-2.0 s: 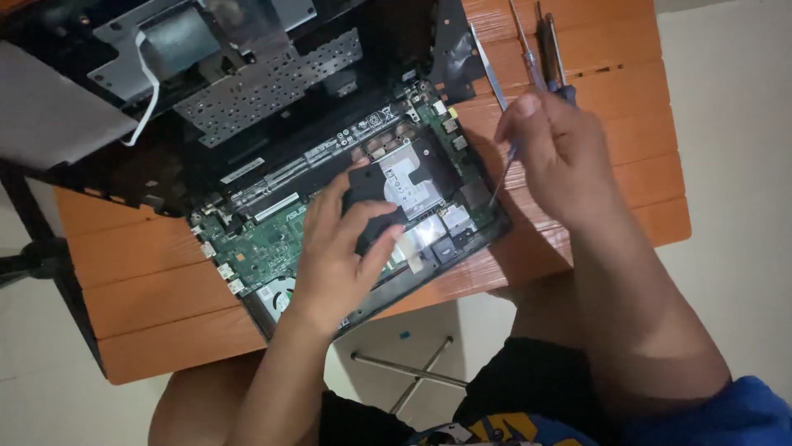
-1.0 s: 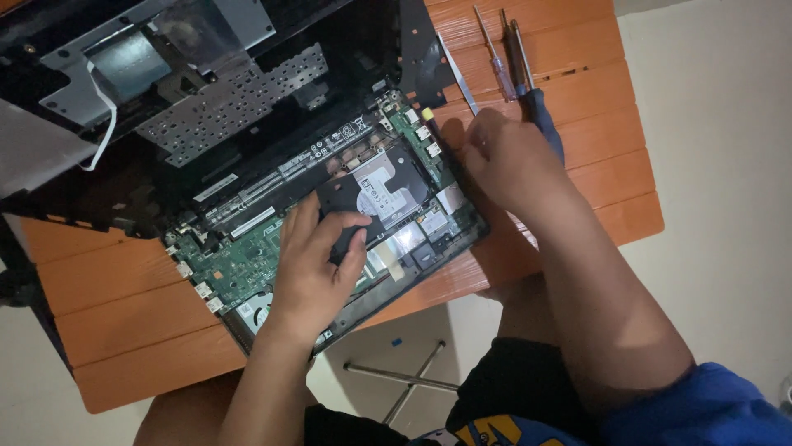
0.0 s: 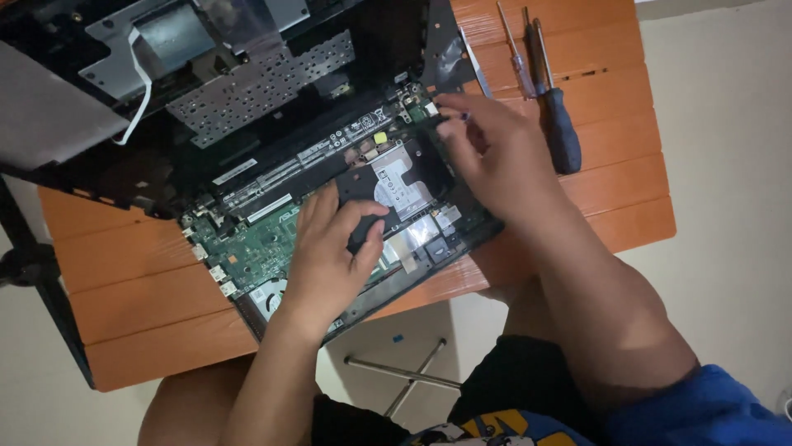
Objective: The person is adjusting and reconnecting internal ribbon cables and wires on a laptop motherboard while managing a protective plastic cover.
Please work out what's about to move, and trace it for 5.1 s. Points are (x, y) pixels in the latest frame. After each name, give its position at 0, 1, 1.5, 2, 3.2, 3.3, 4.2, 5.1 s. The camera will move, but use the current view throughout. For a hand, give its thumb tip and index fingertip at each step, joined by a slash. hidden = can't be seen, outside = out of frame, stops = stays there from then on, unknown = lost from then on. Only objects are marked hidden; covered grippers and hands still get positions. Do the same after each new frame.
left hand: (381, 224)/(387, 214) (388, 239)/(381, 216) (388, 236)/(380, 214) (386, 237)/(379, 214) (378, 244)/(370, 220) stops
right hand: (449, 127)/(439, 100) (490, 98)/(486, 99) (498, 86)/(484, 101) (503, 81)/(490, 97) (476, 108)/(468, 116) (468, 114)/(464, 118) (481, 101)/(474, 114) (469, 104)/(466, 121)

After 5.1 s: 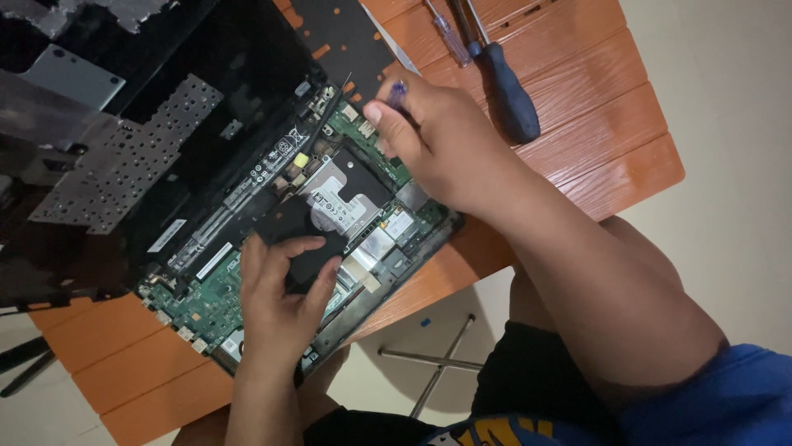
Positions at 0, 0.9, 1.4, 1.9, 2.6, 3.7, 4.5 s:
small screwdriver with clear purple handle: (391, 104) (391, 106) (387, 134) (375, 147) (450, 183) (437, 193) (436, 191)
thin black antenna wire: hidden hidden hidden (330, 175) (339, 177) (336, 180) (376, 194)
left hand: (340, 267)/(319, 246) (339, 268)/(320, 248) (351, 254)/(335, 241) (384, 253)/(376, 204) (391, 253)/(370, 204) (390, 251)/(368, 205) (389, 249)/(369, 212)
right hand: (371, 111)/(381, 128) (372, 118)/(377, 131) (384, 106)/(381, 129) (369, 121)/(369, 141) (477, 185)/(452, 179) (450, 195)/(439, 192) (450, 186)/(439, 193)

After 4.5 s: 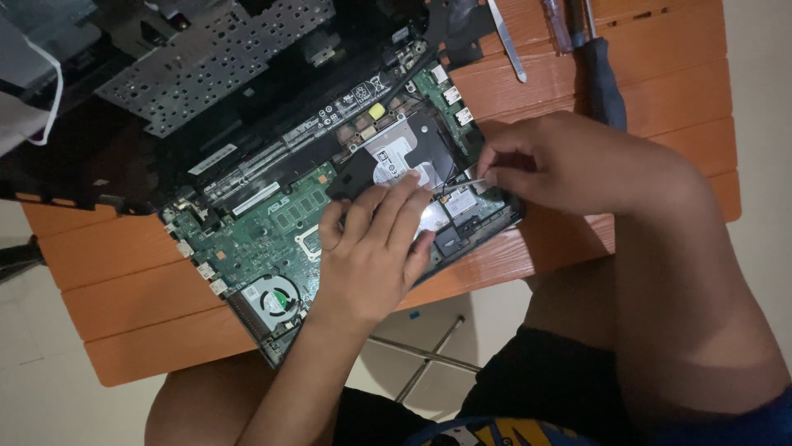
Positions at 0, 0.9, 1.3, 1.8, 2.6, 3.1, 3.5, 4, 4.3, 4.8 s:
small screwdriver with clear purple handle: (488, 180) (471, 158) (502, 180) (512, 152) (567, 66) (491, 132) (549, 73) (494, 131) (492, 135) (485, 136)
left hand: (429, 227)/(421, 185) (433, 230)/(438, 176) (434, 228)/(430, 176) (440, 232)/(439, 182) (439, 233)/(440, 187) (436, 232)/(438, 185) (436, 234)/(441, 187) (437, 233)/(437, 195) (436, 232)/(435, 196) (436, 234)/(434, 208)
right hand: (505, 177)/(490, 182) (489, 162)/(473, 160) (530, 181)/(521, 175) (534, 162)/(520, 152) (582, 58)/(585, 53) (495, 115)/(495, 121) (572, 34)/(561, 52) (498, 109)/(491, 119) (495, 114)/(489, 123) (486, 114)/(483, 122)

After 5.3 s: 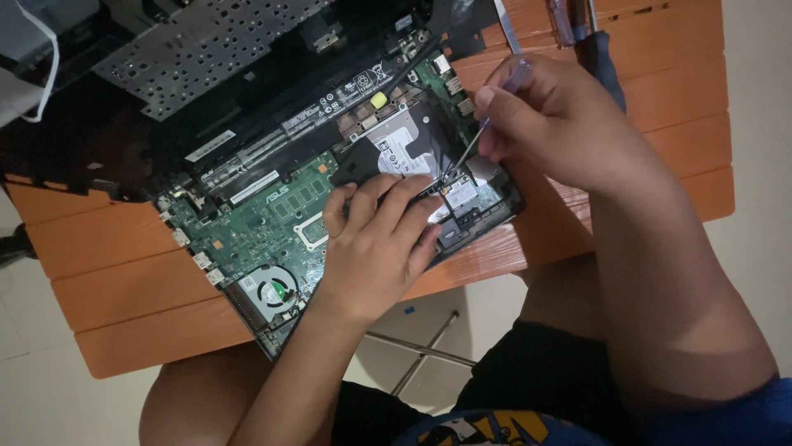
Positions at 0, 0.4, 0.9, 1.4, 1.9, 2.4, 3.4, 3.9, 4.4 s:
small screwdriver with clear purple handle: (485, 123) (483, 123) (503, 93) (489, 63) (485, 84) (503, 54) (428, 112) (415, 124) hidden
thin black antenna wire: (441, 149) (441, 149) (441, 149) (441, 149) (441, 149) (441, 149) (397, 129) (390, 132) (388, 134)
right hand: (486, 98)/(482, 111) (483, 101)/(482, 109) (507, 63)/(503, 78) (513, 52)/(494, 49) (504, 66)/(489, 70) (499, 62)/(520, 47) (434, 155)/(415, 135) (436, 161)/(411, 144) (446, 168)/(408, 155)

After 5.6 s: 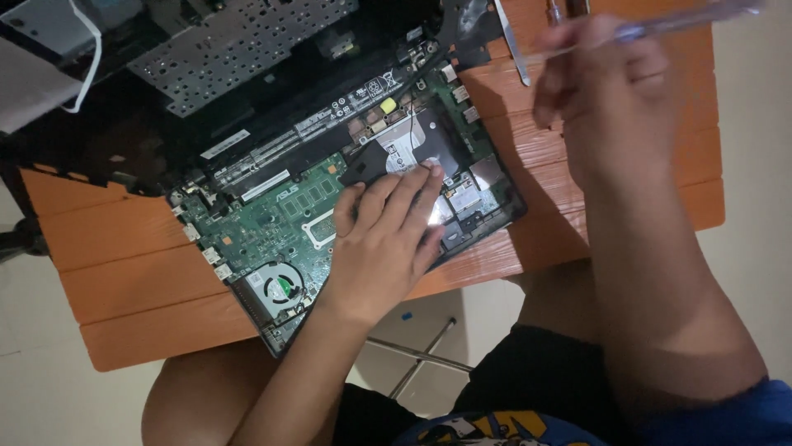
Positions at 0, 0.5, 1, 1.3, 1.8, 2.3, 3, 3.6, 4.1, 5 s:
small screwdriver with clear purple handle: (625, 33) (487, 117) (479, 116) (476, 116) (474, 116) (473, 118) (507, 97) (508, 91) (545, 54) (510, 82)
thin black antenna wire: (412, 136) (410, 136) (409, 136) (408, 135) (408, 134) (408, 133) (434, 137) hidden hidden hidden
left hand: (438, 225)/(433, 168) (438, 225)/(433, 168) (438, 225)/(433, 168) (436, 226)/(431, 167) (436, 225)/(431, 169) (437, 227)/(430, 167) (440, 232)/(444, 173) (452, 232)/(453, 191) (457, 237)/(452, 188) (459, 239)/(453, 185)
right hand: (590, 37)/(573, 52) (472, 127)/(473, 92) (459, 127)/(474, 116) (457, 129)/(466, 115) (455, 132)/(468, 114) (452, 134)/(462, 117) (520, 53)/(492, 92) (508, 78)/(499, 89) (521, 66)/(511, 107) (518, 67)/(502, 78)

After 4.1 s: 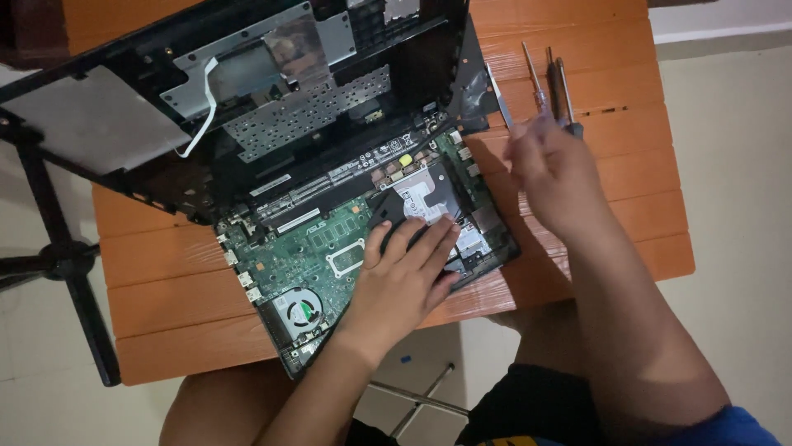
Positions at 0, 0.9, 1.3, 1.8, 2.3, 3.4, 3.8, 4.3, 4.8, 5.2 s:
small screwdriver with clear purple handle: (535, 126) (508, 147) (509, 152) (499, 157) (501, 158) (522, 148) (530, 142) (507, 154) (498, 161) (486, 155)
right hand: (515, 134)/(507, 165) (514, 136)/(501, 143) (500, 147)/(484, 150) (484, 153)/(472, 151) (486, 156)/(477, 156) (503, 143)/(498, 158) (515, 137)/(506, 156) (493, 154)/(485, 164) (479, 160)/(475, 166) (484, 167)/(481, 172)

